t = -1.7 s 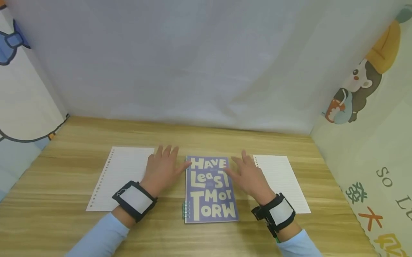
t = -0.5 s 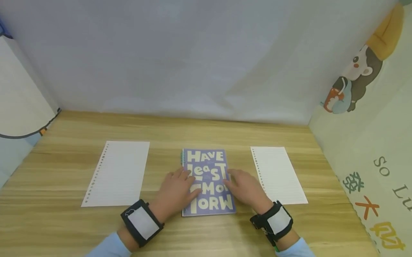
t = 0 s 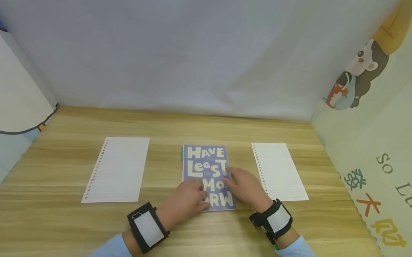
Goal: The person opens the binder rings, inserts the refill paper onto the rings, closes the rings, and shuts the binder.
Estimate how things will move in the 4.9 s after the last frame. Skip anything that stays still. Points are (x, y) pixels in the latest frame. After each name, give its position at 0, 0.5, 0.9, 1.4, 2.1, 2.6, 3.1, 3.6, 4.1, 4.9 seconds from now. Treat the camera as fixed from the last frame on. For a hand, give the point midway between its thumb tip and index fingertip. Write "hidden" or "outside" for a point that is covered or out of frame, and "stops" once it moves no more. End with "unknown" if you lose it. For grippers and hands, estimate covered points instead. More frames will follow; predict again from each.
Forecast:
left hand: (206, 198) (203, 204) (204, 205) (204, 204) (204, 203) (202, 204) (202, 204) (202, 203) (205, 202) (201, 181)
right hand: (221, 171) (222, 171) (222, 171) (224, 168) (225, 166) (225, 167) (226, 167) (225, 165) (228, 161) (223, 160)

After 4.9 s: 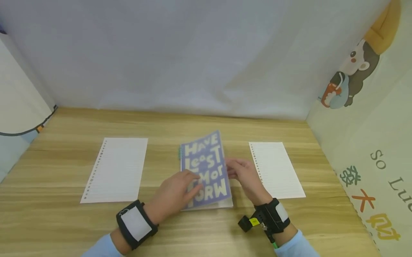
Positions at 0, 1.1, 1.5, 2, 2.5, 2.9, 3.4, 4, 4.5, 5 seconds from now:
purple ring binder notebook: (205, 173) (195, 176) (189, 176) (184, 177) (188, 177) (191, 177) stops
left hand: (199, 179) (173, 148) (158, 151) (141, 159) (142, 169) (142, 171) (144, 174) (146, 176) (148, 174) (161, 155)
right hand: (221, 159) (178, 164) (181, 168) (194, 169) (196, 171) (200, 173) (201, 174) (202, 175) (206, 171) (210, 155)

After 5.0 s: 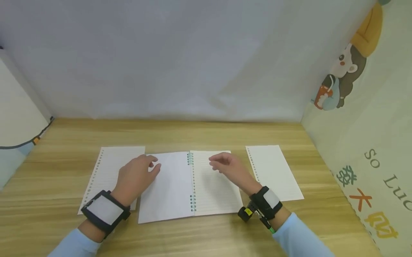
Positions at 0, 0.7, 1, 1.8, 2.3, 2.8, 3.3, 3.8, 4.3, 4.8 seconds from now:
left hand: (158, 162) (178, 147) (179, 147) (184, 149) (185, 151) stops
right hand: (208, 160) (202, 150) (200, 149) (196, 150) (194, 151) stops

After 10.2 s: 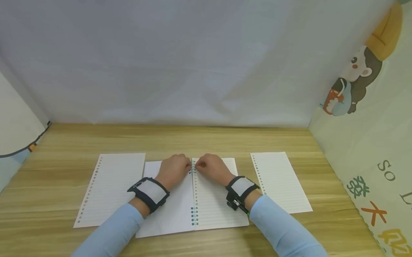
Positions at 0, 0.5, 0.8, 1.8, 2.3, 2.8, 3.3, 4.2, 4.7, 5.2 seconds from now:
left hand: (189, 165) (189, 167) (188, 167) (188, 167) (188, 169) (189, 170) (189, 170) (187, 170) (187, 170) (189, 178)
right hand: (194, 164) (193, 166) (193, 166) (194, 166) (194, 168) (193, 168) (193, 168) (193, 169) (195, 169) (198, 177)

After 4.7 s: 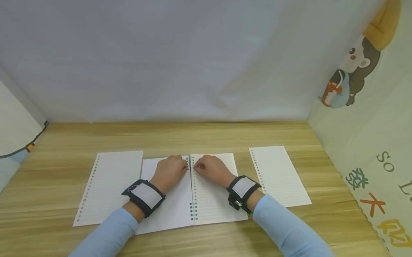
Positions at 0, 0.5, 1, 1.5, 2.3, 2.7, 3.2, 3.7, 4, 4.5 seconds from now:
left hand: (185, 167) (188, 175) (192, 192) (193, 198) (189, 199) (188, 199) (188, 199) (189, 200) (189, 201) (188, 203)
right hand: (194, 166) (197, 174) (196, 192) (195, 197) (193, 198) (193, 198) (193, 198) (194, 199) stops

